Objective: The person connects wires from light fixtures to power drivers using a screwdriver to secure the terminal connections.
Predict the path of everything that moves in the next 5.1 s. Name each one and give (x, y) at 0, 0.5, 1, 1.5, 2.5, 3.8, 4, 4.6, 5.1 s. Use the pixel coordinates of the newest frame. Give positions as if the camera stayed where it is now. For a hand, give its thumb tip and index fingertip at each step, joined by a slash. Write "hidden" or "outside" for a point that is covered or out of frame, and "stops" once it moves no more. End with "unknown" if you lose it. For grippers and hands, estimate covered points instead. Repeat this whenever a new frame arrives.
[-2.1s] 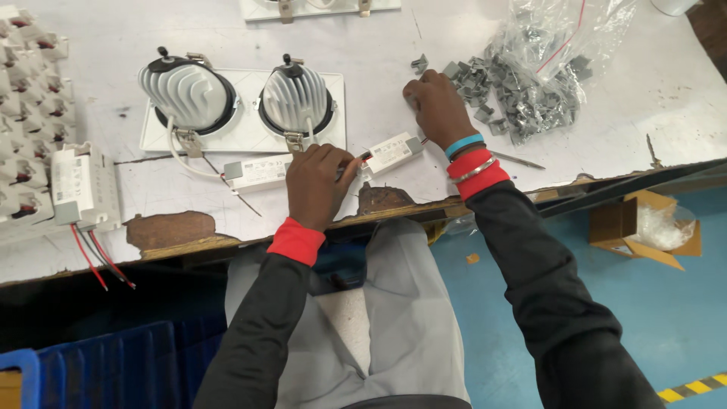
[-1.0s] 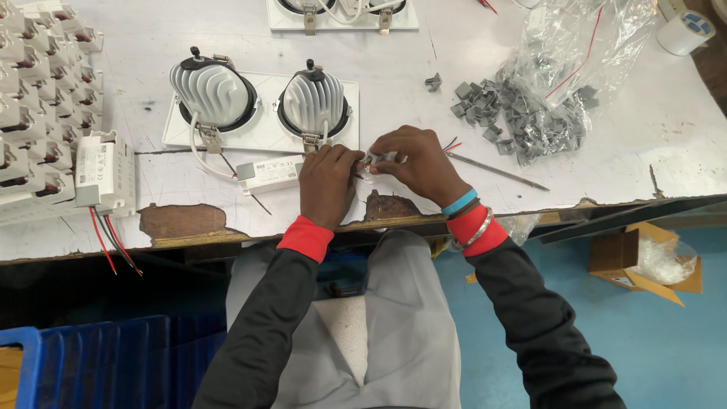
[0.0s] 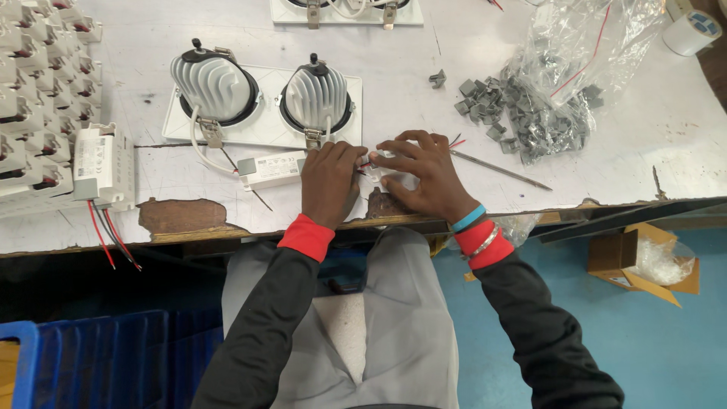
white twin spotlight fixture: (262, 101) (262, 101) (262, 101) (262, 101) (262, 101) (299, 136) (294, 142) (289, 142) (290, 136)
white LED driver with wires: (392, 162) (394, 165) (390, 167) (387, 171) (392, 158) (287, 76) (278, 102) (289, 109) (287, 105)
white LED driver with wires: (273, 168) (273, 168) (273, 168) (273, 168) (289, 174) hidden hidden hidden hidden
small grey plastic terminal cover: (373, 158) (380, 163) (378, 169) (372, 173) (380, 167) (307, 132) (293, 125) hidden hidden
left hand: (357, 166)/(363, 153) (383, 176)/(371, 152) (385, 178)/(373, 153) (367, 175)/(367, 163) (307, 188)/(305, 154) (253, 108)/(228, 96) (274, 129)/(230, 98) (281, 142)/(230, 100) (280, 150)/(230, 101)
right hand: (385, 182)/(373, 158) (377, 178)/(387, 146) (381, 182)/(385, 150) (380, 185)/(383, 158) (394, 174)/(393, 146) (308, 113)/(274, 107) (305, 118)/(248, 77) (281, 136)/(276, 92) (280, 133)/(286, 96)

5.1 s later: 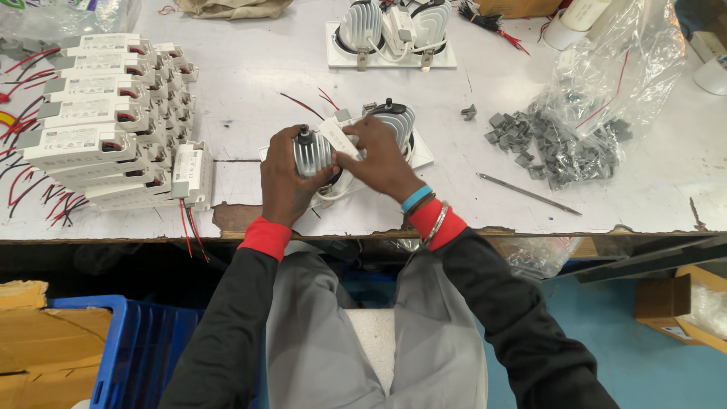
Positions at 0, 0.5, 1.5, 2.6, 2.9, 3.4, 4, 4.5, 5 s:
white twin spotlight fixture: (346, 157) (340, 157) (277, 78) (282, 30) (282, 30) (282, 30) (309, 38) (327, 33) (307, 58)
white LED driver with wires: (340, 137) (333, 125) (265, 69) (265, 69) hidden hidden hidden hidden hidden
white LED driver with wires: hidden hidden (319, 92) (318, 50) (268, 10) (300, 17) stops
left hand: (336, 170)/(302, 129) (337, 167)/(299, 129) (275, 96)/(224, 74) (303, 39)/(307, 31) (253, 12)/outside (273, 27)/outside (307, 59)/(307, 18) (340, 68)/(323, 9) (222, 193)/(200, 173)
right hand: (338, 156)/(344, 127) (337, 148)/(336, 141) (428, 172)/(427, 167) (427, 170)/(428, 166) (428, 169)/(428, 165) (428, 170)/(428, 165) (428, 171)/(428, 167) (431, 170)/(432, 166) (427, 171)/(425, 166)

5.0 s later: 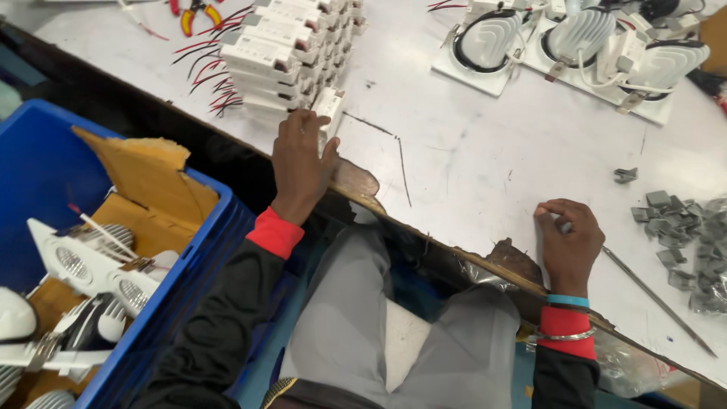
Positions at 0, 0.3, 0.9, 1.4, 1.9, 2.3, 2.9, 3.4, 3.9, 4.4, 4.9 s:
white LED driver with wires: (327, 111) (319, 117) (349, 127) (501, 194) (504, 199) (478, 158) (490, 190) (514, 209) (512, 210) (514, 209) (532, 221)
white LED driver with wires: (340, 118) (355, 121) (381, 127) (528, 152) (544, 155) (535, 183) (506, 176) (523, 188) (520, 188) (524, 187) (536, 195)
left hand: (338, 140)/(330, 115) (333, 147)/(320, 127) (354, 163)/(354, 147) (480, 222)/(492, 211) (480, 213)/(480, 202) (484, 190)/(478, 181) (486, 187)/(476, 149) (487, 220)/(502, 174) (481, 218)/(486, 187) (478, 199)/(485, 184) (499, 207)/(507, 196)
right hand: (541, 211)/(542, 206) (530, 211)/(533, 206) (535, 214)/(537, 210) (536, 204)/(546, 199) (549, 173)/(572, 167) (532, 201)/(549, 184) (475, 215)/(499, 178) (501, 225)/(518, 189) (499, 221)/(519, 197) (500, 217)/(525, 192) (516, 230)/(546, 199)

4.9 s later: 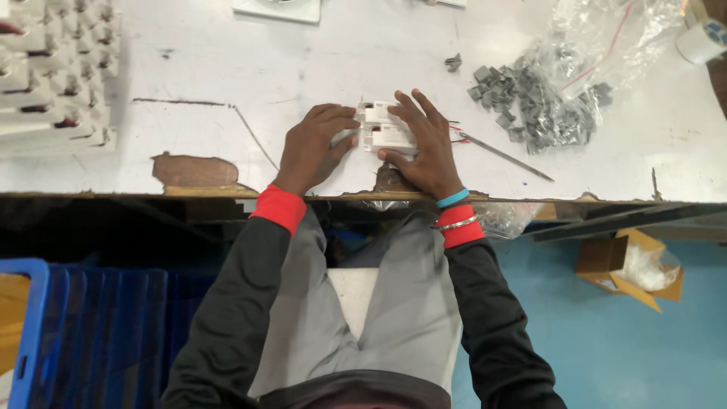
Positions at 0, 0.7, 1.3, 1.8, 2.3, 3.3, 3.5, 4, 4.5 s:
white LED driver with wires: (390, 139) (395, 151) (407, 149) (379, 142) (389, 137) (389, 128) (386, 131) stops
white LED driver with wires: (384, 112) (378, 107) (408, 94) stops
left hand: (355, 140)/(357, 126) (390, 120)/(386, 95) (380, 120)/(393, 89) (299, 126)/(300, 114) (320, 138)/(319, 127) (326, 136)/(326, 129) (323, 138)/(322, 133) stops
right hand: (379, 154)/(390, 114) (378, 159)/(397, 143) (391, 154)/(407, 140) (368, 154)/(380, 136) (378, 155)/(389, 126) (368, 144)/(380, 117) (371, 143)/(383, 114) (375, 148)/(386, 117) (375, 154)/(384, 122)

